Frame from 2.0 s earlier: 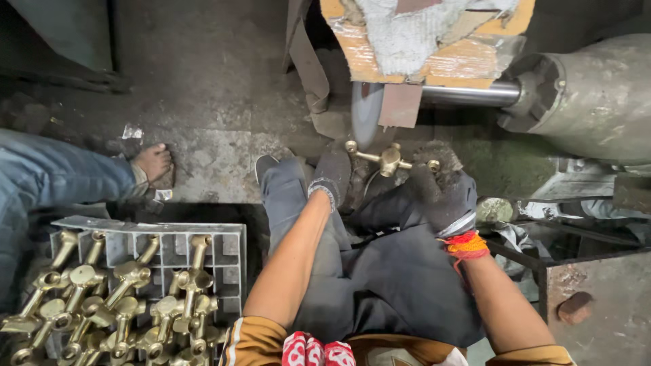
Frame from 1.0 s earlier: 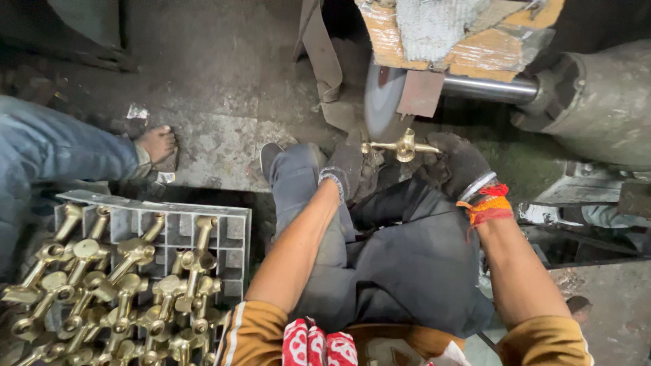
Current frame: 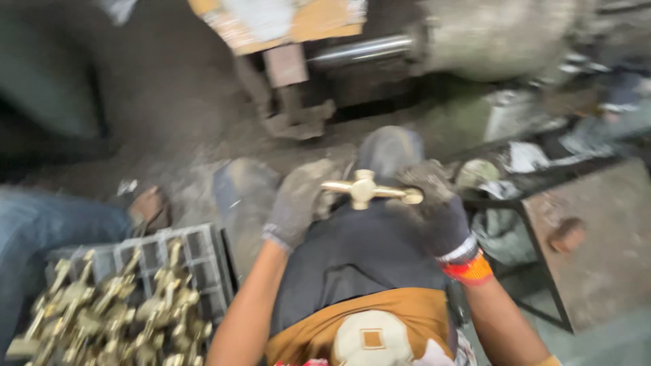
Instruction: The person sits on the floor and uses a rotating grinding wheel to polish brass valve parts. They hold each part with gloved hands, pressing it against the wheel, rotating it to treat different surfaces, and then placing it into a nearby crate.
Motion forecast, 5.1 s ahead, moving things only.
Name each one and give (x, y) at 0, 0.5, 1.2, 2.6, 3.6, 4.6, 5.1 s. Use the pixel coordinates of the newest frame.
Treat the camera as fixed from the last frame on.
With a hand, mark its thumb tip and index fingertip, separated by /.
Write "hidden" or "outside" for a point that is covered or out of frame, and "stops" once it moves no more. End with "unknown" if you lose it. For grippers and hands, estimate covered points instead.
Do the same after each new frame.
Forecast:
brass cross-shaped valve body: (363, 189) (270, 190) (311, 151) (328, 144) (362, 184) (315, 152) (318, 152)
reddish-brown polishing compound bar: (567, 235) (572, 231) (511, 140) (312, 150) (556, 247) stops
left hand: (319, 178)/(331, 170) (279, 159)/(298, 171) (273, 143)/(291, 159) (298, 163)/(296, 144) (315, 163)/(320, 150) (276, 149)/(291, 159) (272, 146)/(294, 159)
right hand: (392, 205)/(404, 179) (531, 216)/(559, 212) (477, 161)/(493, 137) (305, 161)/(325, 121) (540, 193)/(557, 188) (330, 151)/(339, 147) (339, 157)/(334, 140)

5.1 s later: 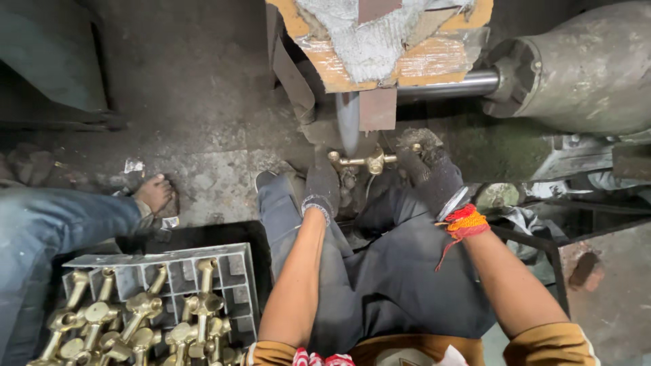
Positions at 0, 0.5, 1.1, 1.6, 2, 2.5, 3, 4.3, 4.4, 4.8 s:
brass cross-shaped valve body: (375, 162) (375, 163) (372, 160) (388, 182) (440, 288) (464, 279) (392, 169) (369, 157) stops
left hand: (319, 146)/(344, 163) (317, 147)/(341, 163) (317, 150)/(342, 170) (328, 148)/(355, 171) (433, 223)/(434, 191) (417, 215)/(426, 192) (333, 133)/(349, 163) (317, 151)/(325, 151) (315, 142)/(329, 152) (323, 165)/(325, 163)
right hand: (402, 171)/(399, 152) (399, 147)/(401, 155) (400, 144)/(397, 155) (437, 192)/(436, 190) (410, 332)/(439, 308) (506, 320)/(489, 310) (436, 179)/(430, 172) (405, 139)/(395, 147) (407, 139)/(397, 148) (404, 141)/(391, 152)

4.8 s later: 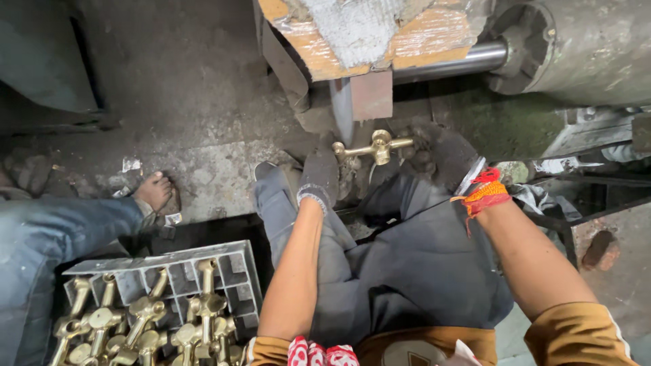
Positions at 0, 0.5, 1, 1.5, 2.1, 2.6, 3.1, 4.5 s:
brass cross-shaped valve body: (380, 146) (394, 149) (385, 153) (387, 151) (384, 150) (379, 149) (384, 151) (414, 254)
left hand: (328, 151)/(330, 149) (336, 131)/(352, 150) (351, 148)/(329, 130) (345, 156)/(331, 130) (345, 153)/(327, 139) (325, 132)/(342, 147) (328, 132)/(347, 146) (353, 168)/(375, 192)
right hand: (415, 124)/(402, 137) (435, 121)/(417, 140) (419, 157)/(414, 145) (411, 144)/(408, 143) (415, 142)/(408, 133) (410, 147)/(401, 140) (425, 127)/(415, 145) (411, 306)/(444, 273)

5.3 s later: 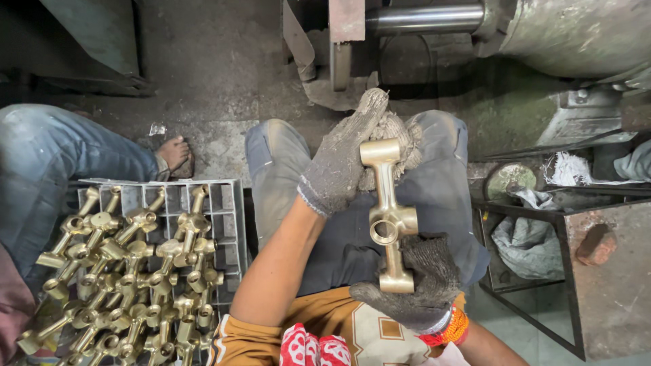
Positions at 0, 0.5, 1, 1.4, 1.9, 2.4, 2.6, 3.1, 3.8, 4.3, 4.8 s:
brass cross-shaped valve body: (389, 221) (383, 159) (345, 114) (345, 112) (344, 114) (339, 135) (362, 186) (413, 223) (398, 220) (371, 132) (347, 119)
left hand: (374, 140)/(382, 99) (326, 99)/(349, 112) (303, 107)/(317, 116) (301, 104)/(315, 113) (306, 119)/(319, 131) (291, 87)/(312, 107) (331, 85)/(358, 108) (400, 149)/(410, 99) (378, 129)/(386, 99) (324, 94)/(340, 123) (308, 115)/(323, 124)
right hand: (354, 292)/(386, 274) (402, 189)/(416, 174) (366, 96)/(363, 101) (360, 91)/(359, 103) (363, 87)/(362, 100) (363, 162)/(367, 146) (339, 247)/(369, 212) (371, 302)/(400, 277) (361, 288)/(393, 268) (395, 147)/(399, 135) (363, 101)/(363, 111)

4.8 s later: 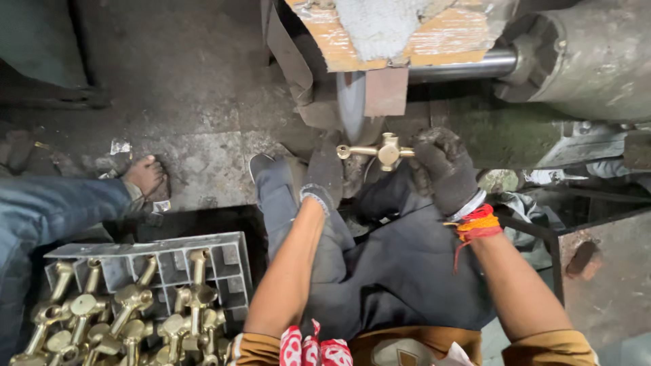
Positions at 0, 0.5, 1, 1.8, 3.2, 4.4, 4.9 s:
brass cross-shaped valve body: (388, 153) (391, 150) (405, 159) (394, 139) (390, 140) (389, 133) (425, 230)
left hand: (331, 134)/(348, 145) (342, 143)/(353, 152) (328, 149)/(332, 128) (341, 154)/(338, 131) (346, 155)/(330, 121) (332, 119)/(344, 143) (365, 189)/(340, 158)
right hand: (418, 146)/(418, 158) (417, 141)/(418, 161) (450, 185)/(455, 176) (430, 142)/(428, 140) (426, 130)/(424, 139) (418, 129)/(414, 129) (458, 253)/(464, 247)

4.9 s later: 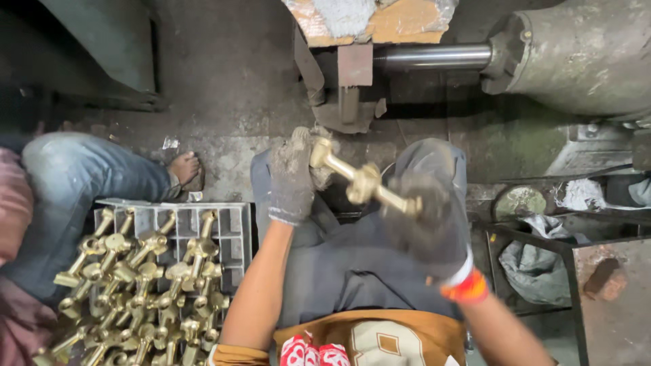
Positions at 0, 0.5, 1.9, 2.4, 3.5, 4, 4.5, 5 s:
brass cross-shaped valve body: (363, 184) (394, 261) (369, 133) (360, 132) (371, 136) (372, 133) (365, 134) (367, 137)
left hand: (313, 143)/(302, 126) (395, 191)/(387, 151) (324, 109)/(338, 136) (311, 116)/(328, 137) (319, 128)/(323, 132) (328, 147)/(329, 123) (333, 143)/(325, 119) (336, 145)/(325, 119)
right hand: (392, 208)/(391, 196) (372, 325)/(396, 292) (404, 127)/(401, 119) (392, 132)/(387, 132) (409, 112)/(402, 131) (408, 148)/(398, 137) (399, 137)/(390, 129) (397, 137)/(392, 125)

